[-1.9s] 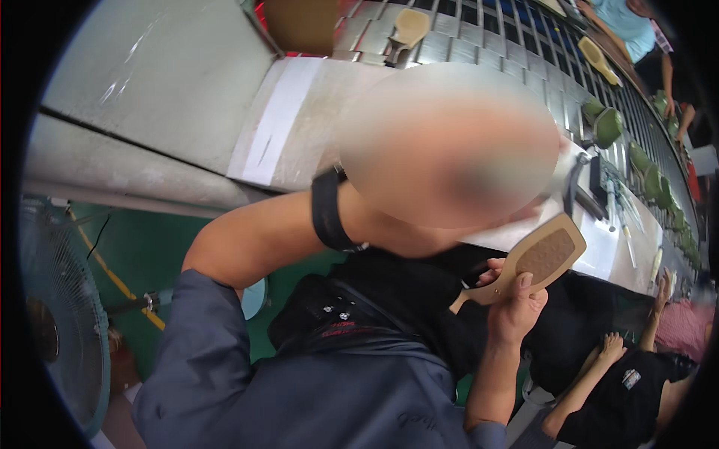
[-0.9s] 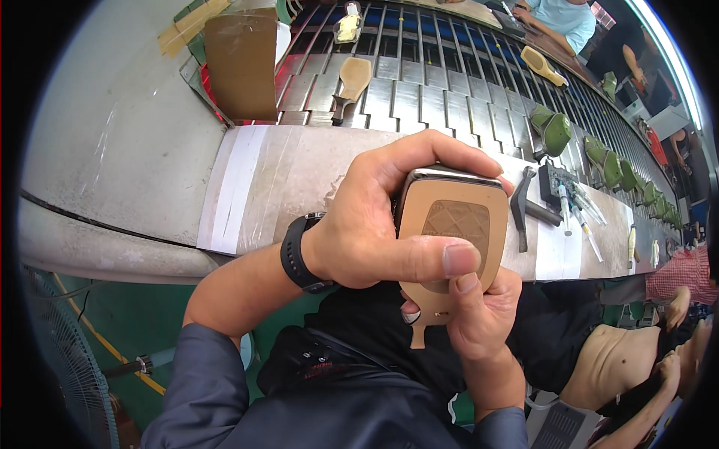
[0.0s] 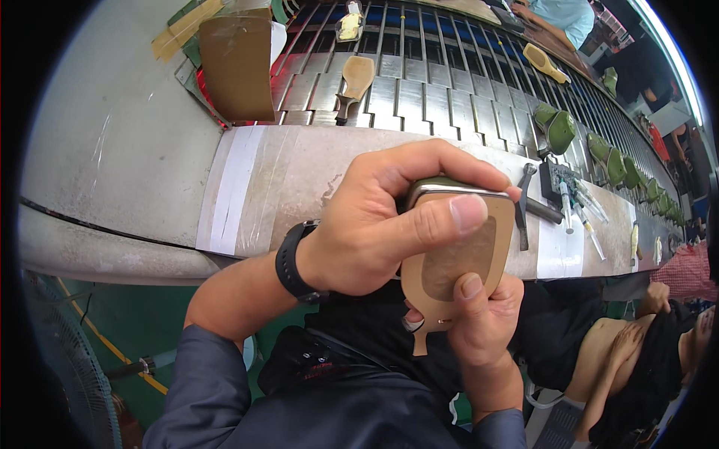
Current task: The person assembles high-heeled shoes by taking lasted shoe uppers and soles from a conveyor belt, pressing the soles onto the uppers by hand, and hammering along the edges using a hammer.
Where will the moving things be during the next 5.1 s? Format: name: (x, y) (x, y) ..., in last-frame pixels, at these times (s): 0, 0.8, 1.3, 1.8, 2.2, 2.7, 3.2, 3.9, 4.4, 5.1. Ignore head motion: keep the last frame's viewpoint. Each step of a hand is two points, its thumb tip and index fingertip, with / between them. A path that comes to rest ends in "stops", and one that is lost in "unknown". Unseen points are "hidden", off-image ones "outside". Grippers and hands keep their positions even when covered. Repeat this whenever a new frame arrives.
tan sole with metallic heel: (452, 264) (489, 219) (501, 215) (444, 294) (401, 294) (367, 280) (485, 231) (448, 258) (425, 247) (435, 254)
shoe upper on green last: (427, 191) (436, 210) (455, 211) (429, 240) (404, 247) (396, 236) (405, 233) (412, 230) (411, 219) (412, 245)
left hand: (483, 205)/(495, 169) (464, 89)/(511, 112) (499, 164)/(508, 119) (420, 251)/(434, 214) (398, 234)/(363, 208) (376, 233)/(336, 191) (394, 136)/(426, 148) (426, 151)/(445, 173) (404, 140)/(448, 193) (455, 156)/(459, 171)
right hand: (466, 271)/(428, 266) (508, 208)/(470, 208) (534, 197)/(483, 201) (437, 300)/(425, 300) (385, 314)/(396, 304) (391, 285)/(405, 287) (582, 223)/(563, 200) (453, 233)/(467, 201) (438, 232)/(443, 210) (442, 202)/(456, 181)

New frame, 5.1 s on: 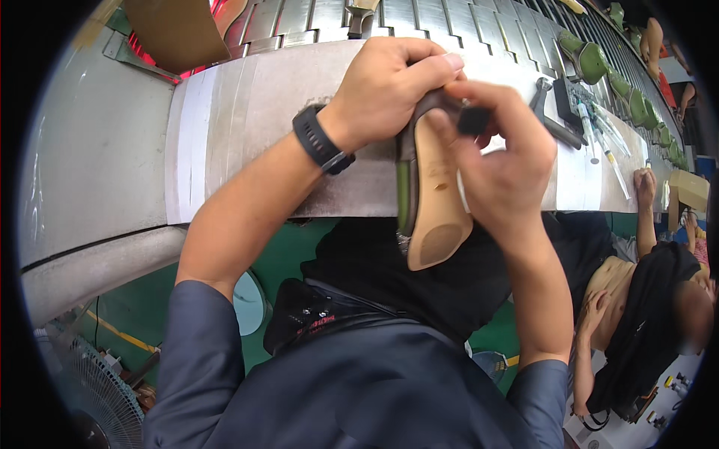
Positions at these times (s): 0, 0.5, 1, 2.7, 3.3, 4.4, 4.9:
tan sole with metallic heel: (438, 185) (469, 179) (468, 185) (450, 175) (464, 289) (444, 191) (438, 173)
shoe upper on green last: (407, 174) (432, 173) (432, 176) (440, 141) (437, 276) (421, 157) (423, 133)
dark cobbler's hammer: (547, 114) (547, 114) (547, 114) (547, 114) (547, 114) (547, 114) (548, 143)
left hand: (456, 56)/(461, 77) (476, 73)/(473, 81) (486, 70)/(477, 84) (418, 175)/(418, 158) (446, 283)/(437, 247) (439, 169)/(433, 120) (454, 132)/(453, 93)
right hand: (443, 116)/(459, 88) (456, 129)/(468, 149) (448, 147)/(475, 155) (447, 181)/(461, 146) (450, 318)/(419, 281) (447, 216)/(451, 194) (546, 151)/(538, 111)

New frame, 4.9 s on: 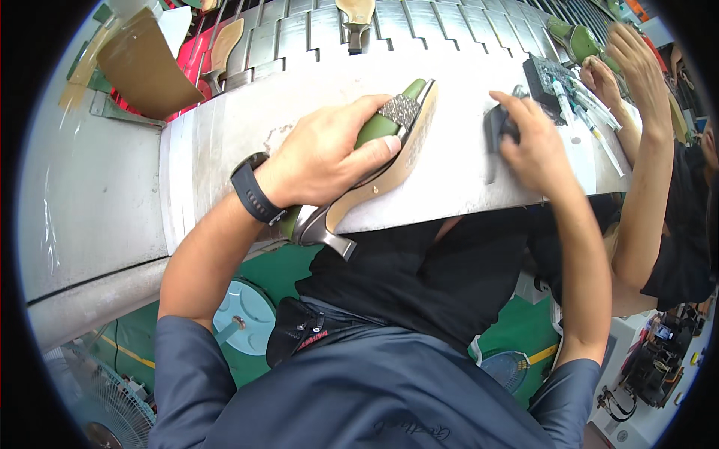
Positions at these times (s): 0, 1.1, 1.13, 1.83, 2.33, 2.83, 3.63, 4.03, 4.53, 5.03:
tan sole with metallic heel: (382, 183) (330, 236) (330, 237) (361, 195) (375, 192) (347, 205) (420, 112) (449, 182) (362, 161) (357, 156)
shoe upper on green last: (359, 146) (375, 146) (375, 145) (368, 165) (370, 163) (366, 155) (369, 100) (347, 145) (312, 151) (312, 153)
dark cobbler's hammer: (501, 126) (491, 88) (492, 85) (408, 226) (378, 241) (476, 190) (554, 173) (621, 218) (443, 244) (439, 194)
left hand: (388, 138)/(387, 98) (381, 155)/(382, 111) (381, 153)/(382, 111) (381, 125)/(387, 111) (390, 122)/(388, 117) (399, 161)/(389, 93) (426, 150)/(417, 13) (436, 188)/(464, 69) (375, 223)/(340, 166) (372, 224)/(341, 181)
right hand: (514, 135)/(497, 94) (454, 84)/(453, 72) (455, 84)/(453, 72) (388, 208)/(395, 176) (352, 239)/(354, 204) (431, 169)/(442, 135) (519, 146)/(517, 109) (606, 254)/(565, 138) (423, 238)/(419, 212) (436, 196)/(418, 172)

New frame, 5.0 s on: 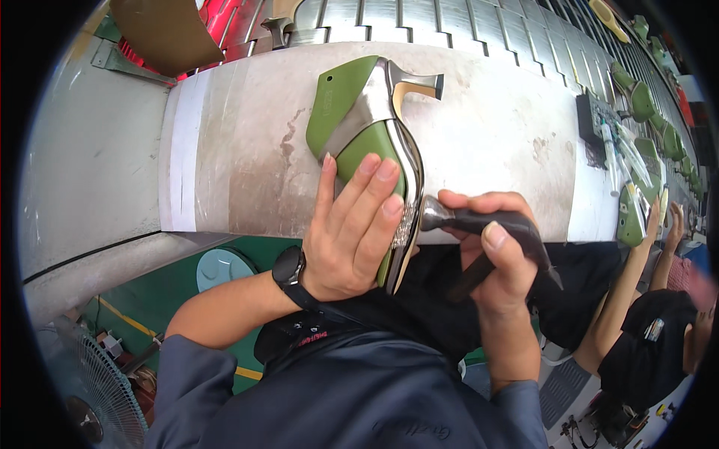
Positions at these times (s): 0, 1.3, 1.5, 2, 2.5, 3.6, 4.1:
tan sole with metallic heel: (417, 163) (428, 183) (423, 181) (430, 175) (438, 177) (428, 193) (417, 173)
shoe upper on green last: (365, 146) (377, 167) (371, 168) (377, 177) (387, 185) (372, 172) (363, 152)
dark cobbler's hammer: (500, 228) (501, 294) (512, 248) (505, 163) (499, 144) (539, 271) (514, 245)
left hand: (413, 238)/(400, 190) (400, 245)/(406, 226) (400, 256)/(404, 236) (408, 283)/(412, 257) (416, 289)/(420, 265) (408, 245)/(406, 211) (408, 235)/(412, 204)
right hand: (494, 228)/(477, 195) (461, 293)/(471, 257) (478, 253)/(478, 218) (471, 165)/(461, 143) (464, 133)/(461, 124) (520, 263)/(526, 225) (481, 237)/(489, 205)

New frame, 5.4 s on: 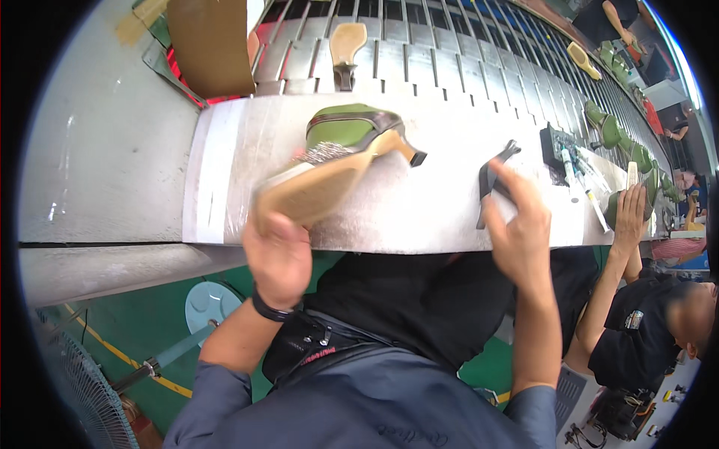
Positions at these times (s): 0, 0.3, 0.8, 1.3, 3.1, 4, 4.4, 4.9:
tan sole with metallic heel: (337, 177) (394, 259) hidden hidden (508, 96) stops
shoe upper on green last: (337, 137) (411, 213) (514, 67) (526, 80) stops
dark cobbler's hammer: (492, 180) (528, 186) stops
tan sole with metallic heel: (346, 51) (346, 51) (346, 51) (351, 50) (390, 70) (450, 115) (466, 126) (468, 124)
shoe upper on green last: hidden outside outside outside outside (351, 143) (385, 152) (343, 137)
left hand: (287, 213)/(290, 166) (268, 184)/(331, 160) (334, 101)/(322, 64) (384, 59)/(379, 57) outside (302, 185)/(275, 151) (338, 199)/(306, 164) (315, 185)/(288, 146)
right hand: (496, 193)/(496, 160) (487, 209)/(426, 194) (508, 65)/(520, 66) (444, 86)/(451, 70) (440, 86)/(434, 72) (453, 135)/(446, 142) (463, 140)/(465, 172) (462, 124)/(463, 156)

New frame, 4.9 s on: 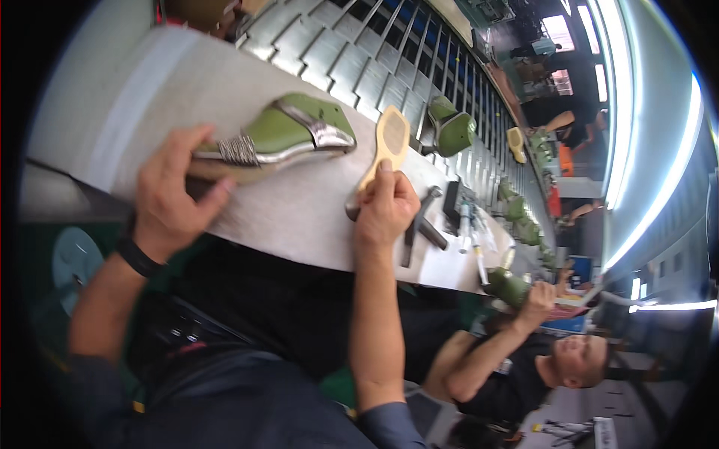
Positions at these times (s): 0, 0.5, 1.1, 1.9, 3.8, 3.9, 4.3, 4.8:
tan sole with metallic heel: (385, 155) (385, 174) (373, 261) (378, 279) (420, 251) (423, 248) (440, 239) (445, 239)
shoe upper on green last: (275, 137) (269, 158) (288, 95) (413, 199) (377, 223) (376, 221) (377, 221) (382, 230)
left hand: (220, 175)/(210, 122) (232, 190)/(220, 142) (310, 64)/(307, 27) (461, 200)/(455, 182) (466, 118)/(474, 170) (470, 119)/(478, 166) (491, 158)/(490, 161) (485, 184)/(492, 161)
right hand: (387, 158)/(375, 188) (389, 182)/(377, 215) (380, 321)/(384, 296) (378, 298)/(347, 278) (434, 256)/(381, 233) (437, 251)/(387, 231) (457, 236)/(414, 215) (454, 245)/(415, 225)

